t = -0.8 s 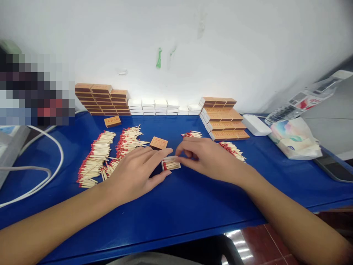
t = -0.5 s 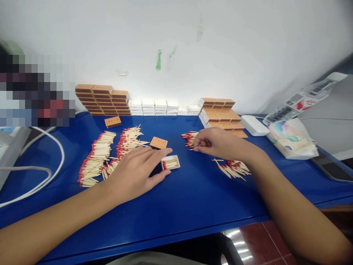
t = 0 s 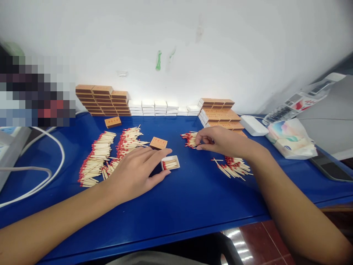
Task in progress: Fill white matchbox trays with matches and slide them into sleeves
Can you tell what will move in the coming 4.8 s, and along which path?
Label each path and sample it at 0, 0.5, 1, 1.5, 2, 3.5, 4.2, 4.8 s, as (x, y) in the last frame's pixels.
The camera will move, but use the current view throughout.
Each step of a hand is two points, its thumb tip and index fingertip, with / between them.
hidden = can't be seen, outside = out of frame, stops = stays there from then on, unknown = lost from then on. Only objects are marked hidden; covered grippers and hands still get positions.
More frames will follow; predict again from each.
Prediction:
red-tipped wooden match: hidden (196, 147) (185, 152) (170, 160) hidden hidden hidden hidden
red-tipped wooden match: hidden hidden hidden hidden hidden (192, 150) (178, 152) hidden
right hand: (198, 147)/(199, 148) (197, 147)/(197, 148) (186, 153)/(190, 156) (174, 161)/(174, 164) (198, 143)/(197, 146) (195, 150)/(197, 153) (183, 150)/(181, 152) (195, 145)/(194, 147)

